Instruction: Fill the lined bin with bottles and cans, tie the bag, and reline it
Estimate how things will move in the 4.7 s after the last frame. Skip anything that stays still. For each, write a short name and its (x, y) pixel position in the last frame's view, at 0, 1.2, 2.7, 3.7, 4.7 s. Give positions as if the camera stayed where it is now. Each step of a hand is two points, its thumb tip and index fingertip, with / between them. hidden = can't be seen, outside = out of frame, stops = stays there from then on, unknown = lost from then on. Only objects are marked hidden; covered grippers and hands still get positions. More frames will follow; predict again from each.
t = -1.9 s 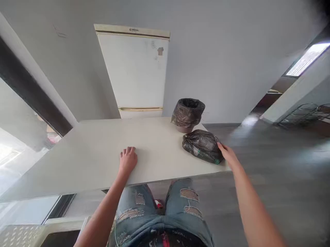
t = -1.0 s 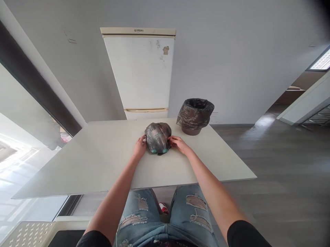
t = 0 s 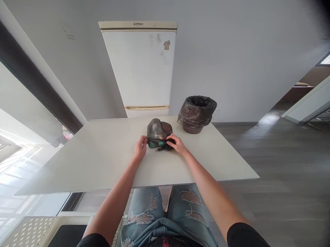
left hand: (146, 134)/(149, 134) (154, 138)/(157, 138) (134, 133)/(135, 132) (144, 134)/(143, 133) (134, 132)/(136, 134)
right hand: (168, 137)/(167, 136) (165, 141)/(168, 137) (182, 128)/(180, 128) (172, 133)/(172, 136) (161, 143)/(160, 146)

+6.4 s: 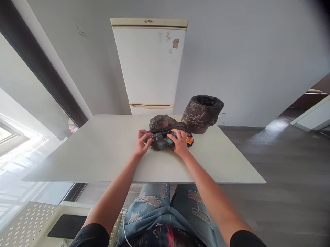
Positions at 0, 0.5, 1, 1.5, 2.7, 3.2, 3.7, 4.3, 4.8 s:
clear plastic bottle with teal cap: (171, 139) (178, 136) (168, 140) (149, 134) (105, 126) stops
orange soda can: (189, 140) hidden hidden hidden (181, 134) (187, 136) (180, 151) (146, 137) (127, 129)
left hand: (152, 133)/(153, 130) (155, 137)/(156, 141) (152, 132)/(160, 132) (144, 139)/(154, 129) (116, 130)/(106, 126) (115, 129)/(102, 126) (162, 146)/(158, 140) (153, 145)/(140, 131) (133, 130)/(125, 125)
right hand: (174, 136)/(168, 131) (177, 130)/(178, 125) (183, 128)/(183, 124) (174, 131)/(172, 134) (175, 133)/(181, 125) (194, 132)/(184, 120) (191, 152)/(178, 134) (171, 144)/(169, 147) (169, 141)/(164, 141)

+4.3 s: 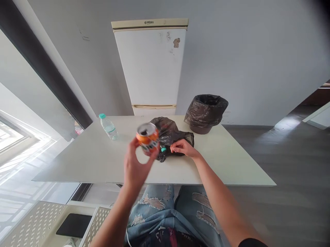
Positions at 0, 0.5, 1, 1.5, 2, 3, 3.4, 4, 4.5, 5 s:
black plastic bag: (168, 136) (164, 138) (163, 139) (166, 140) (171, 138) (171, 148) stops
orange soda can: (148, 139) (130, 131) stops
clear plastic bottle with teal cap: (163, 148) (163, 148) (171, 143) (179, 139) (186, 134) (181, 141) (171, 150) (99, 139) (93, 148) (97, 145)
left hand: (155, 146)/(141, 133) (136, 131)/(128, 126) (136, 131)/(126, 126) (153, 139)/(158, 132) (154, 140)/(158, 134) (152, 140)/(156, 133) (151, 133)/(159, 139) (112, 144)/(101, 140) (108, 149)/(93, 147) (109, 148)/(86, 145)
right hand: (174, 145)/(172, 148) (172, 142)/(166, 142) (166, 146)/(158, 144) (164, 146)/(160, 144) (193, 129)/(190, 124) (201, 126)/(199, 122) (191, 134)/(189, 128) (175, 148)/(176, 152) (178, 136)/(171, 131) (174, 137)/(170, 128)

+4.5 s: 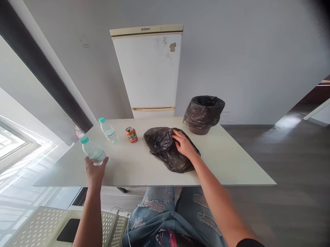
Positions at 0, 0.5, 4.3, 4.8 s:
left hand: (108, 152)/(93, 150) (109, 151)/(87, 148) (132, 150)/(122, 148) (155, 159)/(154, 151)

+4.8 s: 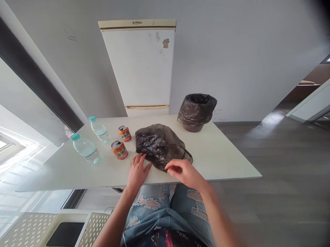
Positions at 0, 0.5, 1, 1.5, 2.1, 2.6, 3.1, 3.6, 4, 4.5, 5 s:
black plastic bag: (161, 146) (169, 155) (167, 165) (159, 183) (171, 174) (191, 170) (185, 167) (187, 167) (174, 158) (174, 163) (172, 161)
left hand: (150, 158)/(148, 150) (132, 166)/(133, 165) (133, 168)/(138, 161) (130, 170)/(136, 167) (130, 166)/(136, 161) (157, 165)/(158, 156) (151, 148)/(153, 143) (156, 141)/(157, 139) (157, 124)/(158, 125) (160, 130)/(161, 126) (160, 128)/(159, 126)
right hand: (170, 169)/(165, 167) (205, 174)/(212, 184) (202, 157)/(200, 153) (191, 168)/(186, 166) (203, 137)/(202, 138) (210, 136)/(210, 138) (222, 150)/(223, 151) (203, 188)/(202, 189) (168, 189)/(162, 182) (190, 172)/(192, 185) (209, 143)/(206, 144)

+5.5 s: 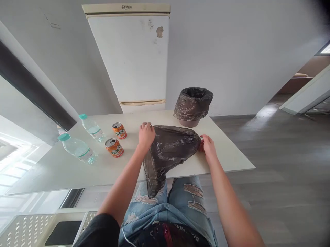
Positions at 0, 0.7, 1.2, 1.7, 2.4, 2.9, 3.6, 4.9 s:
black plastic bag: (168, 151) (173, 148) (167, 146) (170, 145) (161, 146) (161, 145) (166, 143) (168, 144)
left hand: (151, 122)/(152, 120) (159, 149)/(157, 141) (153, 146)/(155, 138) (159, 139)/(160, 131) (187, 120)/(186, 114) (170, 124)/(170, 120) (143, 122)/(141, 117) (161, 133)/(159, 126)
right hand: (201, 130)/(199, 133) (201, 130)/(202, 134) (197, 131)/(197, 133) (200, 133)/(198, 130) (195, 131)/(197, 136) (194, 132)/(199, 139) (199, 130)/(202, 137) (200, 131)/(203, 133)

